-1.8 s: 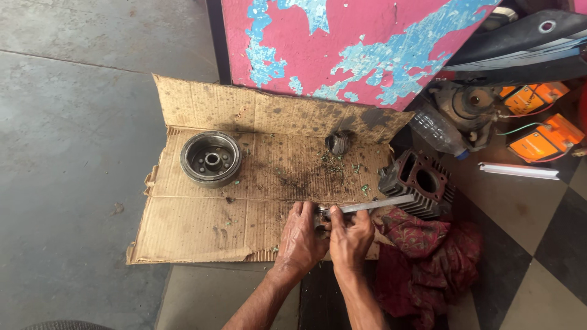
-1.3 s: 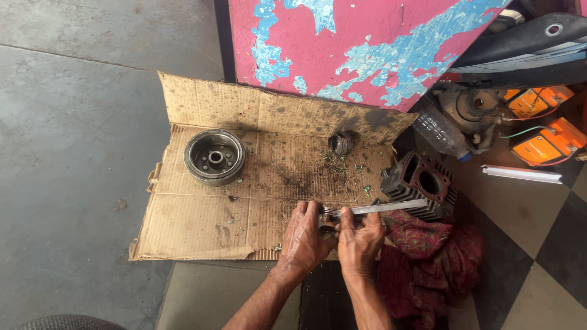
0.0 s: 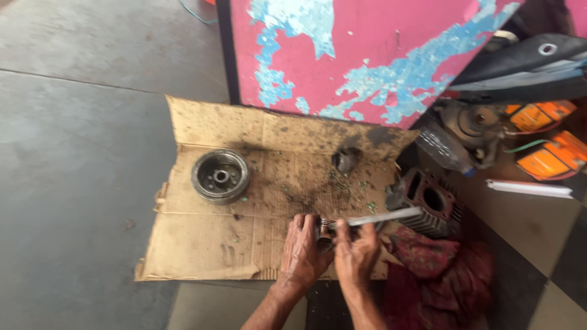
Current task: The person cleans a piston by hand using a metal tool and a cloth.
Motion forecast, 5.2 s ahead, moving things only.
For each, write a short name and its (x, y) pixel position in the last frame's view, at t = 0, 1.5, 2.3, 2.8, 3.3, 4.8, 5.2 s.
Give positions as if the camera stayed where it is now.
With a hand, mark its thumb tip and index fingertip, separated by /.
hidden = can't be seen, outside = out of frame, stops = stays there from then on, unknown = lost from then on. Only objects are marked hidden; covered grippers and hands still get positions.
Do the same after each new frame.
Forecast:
long flat metal blade: (376, 218) (367, 208) (367, 210) (372, 210) (370, 211) (376, 218) (375, 214)
right hand: (341, 221)/(346, 222) (333, 218)/(338, 219) (331, 216)/(335, 217) (338, 215)/(341, 217) (335, 217)/(338, 218) (342, 222)/(346, 227) (339, 222)/(341, 223)

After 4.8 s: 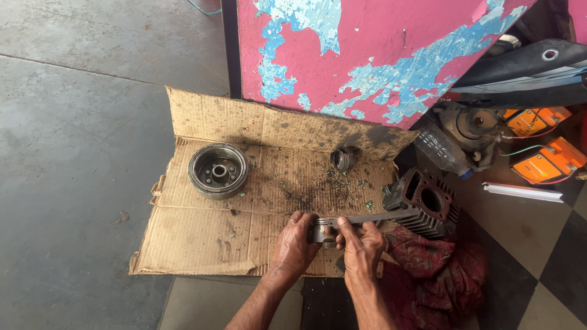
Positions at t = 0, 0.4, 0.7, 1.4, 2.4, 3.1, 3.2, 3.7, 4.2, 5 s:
grooved metal piston with pinkish crown: (323, 231) (322, 231) (324, 231) (311, 223) (310, 219) (310, 218) (310, 218) (309, 219) (309, 218) (312, 224)
long flat metal blade: (374, 217) (373, 213) (373, 212) (366, 215) (369, 232) (330, 251) (329, 251) (321, 251) (321, 243) (333, 252)
left hand: (318, 247)/(312, 214) (319, 244)/(313, 217) (319, 242)/(316, 218) (304, 225)/(305, 195) (310, 235)/(309, 204) (310, 235)/(309, 204) (311, 236)/(309, 203) (311, 236)/(308, 205) (309, 235)/(306, 204) (315, 238)/(305, 209)
right hand: (340, 220)/(344, 225) (337, 221)/(339, 221) (335, 221)/(338, 220) (332, 223)/(331, 217) (358, 237)/(343, 205) (324, 235)/(325, 218) (321, 236)/(324, 219) (316, 231)/(322, 213) (316, 224)/(322, 208) (328, 229)/(330, 215)

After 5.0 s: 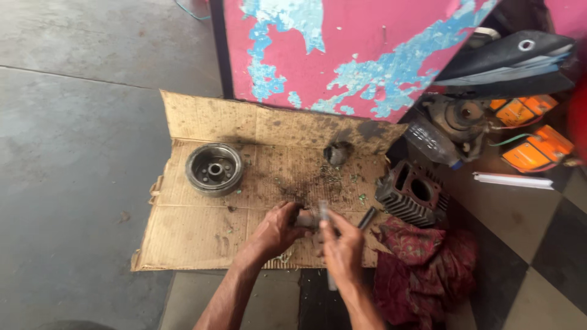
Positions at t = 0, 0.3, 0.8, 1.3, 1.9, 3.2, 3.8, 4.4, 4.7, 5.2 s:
long flat metal blade: (327, 246) (323, 250) (319, 239) (322, 240) (339, 254) (364, 219) (361, 218) (345, 180) (337, 176) (333, 177)
right hand: (323, 223)/(324, 210) (315, 228)/(315, 212) (314, 222)/(310, 213) (315, 221)/(315, 209) (333, 234)/(333, 220) (352, 221)/(346, 227) (336, 234)/(337, 229) (325, 204)/(324, 205) (323, 205)/(325, 208) (324, 206)/(326, 211)

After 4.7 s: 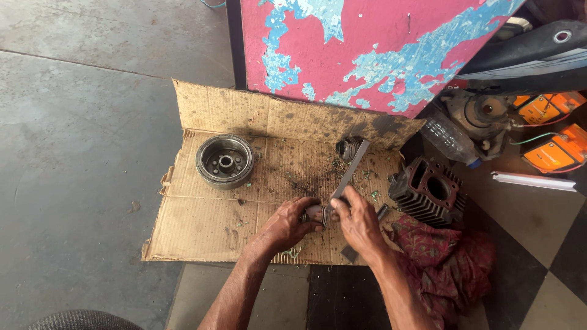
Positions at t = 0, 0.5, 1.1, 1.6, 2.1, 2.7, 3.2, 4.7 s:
long flat metal blade: (349, 172) (345, 173) (359, 184) (365, 185) (366, 183) (355, 171) (340, 164) (349, 166)
left hand: (323, 230)/(318, 203) (322, 229)/(317, 202) (321, 215)/(320, 197) (323, 232)/(316, 201) (313, 233)/(317, 199) (314, 230)/(316, 197) stops
right hand: (334, 201)/(337, 205) (336, 202)/(338, 207) (337, 207)/(335, 208) (341, 204)/(340, 207) (342, 204)/(339, 206) (335, 196)/(334, 198) (331, 191)/(332, 193) (335, 195)/(335, 200)

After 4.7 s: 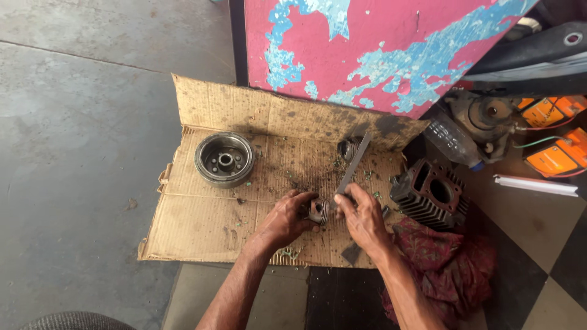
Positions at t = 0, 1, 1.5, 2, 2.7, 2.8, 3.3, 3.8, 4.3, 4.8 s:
grooved metal piston with pinkish crown: (317, 211) (309, 212) (311, 209) (313, 210) (320, 212) (320, 211) (319, 207) (315, 204) (324, 218) (333, 237)
long flat metal blade: (352, 168) (344, 172) (342, 179) (358, 180) (369, 180) (363, 174) (350, 168) (344, 177) (374, 202) (370, 221)
left hand: (317, 230)/(315, 195) (316, 224)/(312, 190) (319, 225)/(312, 191) (321, 224)/(315, 191) (321, 229)/(318, 197) (320, 227)/(317, 199) (319, 221)/(314, 193) (322, 216)/(317, 191) (325, 224)/(312, 200) (323, 229)/(316, 185)
right hand: (337, 197)/(337, 201) (332, 201)/(331, 208) (328, 209)/(328, 209) (337, 207)/(334, 210) (342, 205)/(345, 204) (340, 201)/(340, 200) (336, 197)/(338, 199) (329, 214)/(332, 211) (352, 224)/(352, 225) (351, 241)/(350, 242)

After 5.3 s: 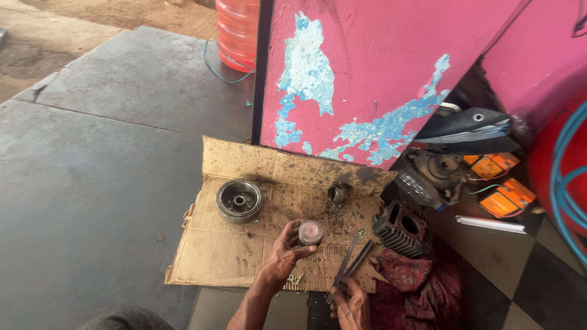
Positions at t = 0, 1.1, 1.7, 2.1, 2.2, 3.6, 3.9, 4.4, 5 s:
grooved metal piston with pinkish crown: (310, 233) (314, 247) (351, 261) (351, 261) (351, 261) (343, 200) (341, 201) (341, 203) (336, 204)
long flat metal blade: (342, 269) (343, 269) hidden hidden hidden (338, 249) (339, 257) (338, 253) (327, 233)
left hand: (318, 250)/(307, 222) (311, 266)/(295, 230) (304, 303)/(286, 261) (289, 274)/(279, 247) (296, 263)/(284, 237) (321, 240)/(316, 215) stops
right hand: (332, 287)/(337, 280) (331, 281)/(331, 269) (340, 269)/(338, 260) (338, 237)/(340, 226) (336, 232)/(339, 221) (336, 246)/(335, 233) (336, 250)/(333, 237) (335, 251)/(334, 239) (333, 240)/(328, 235)

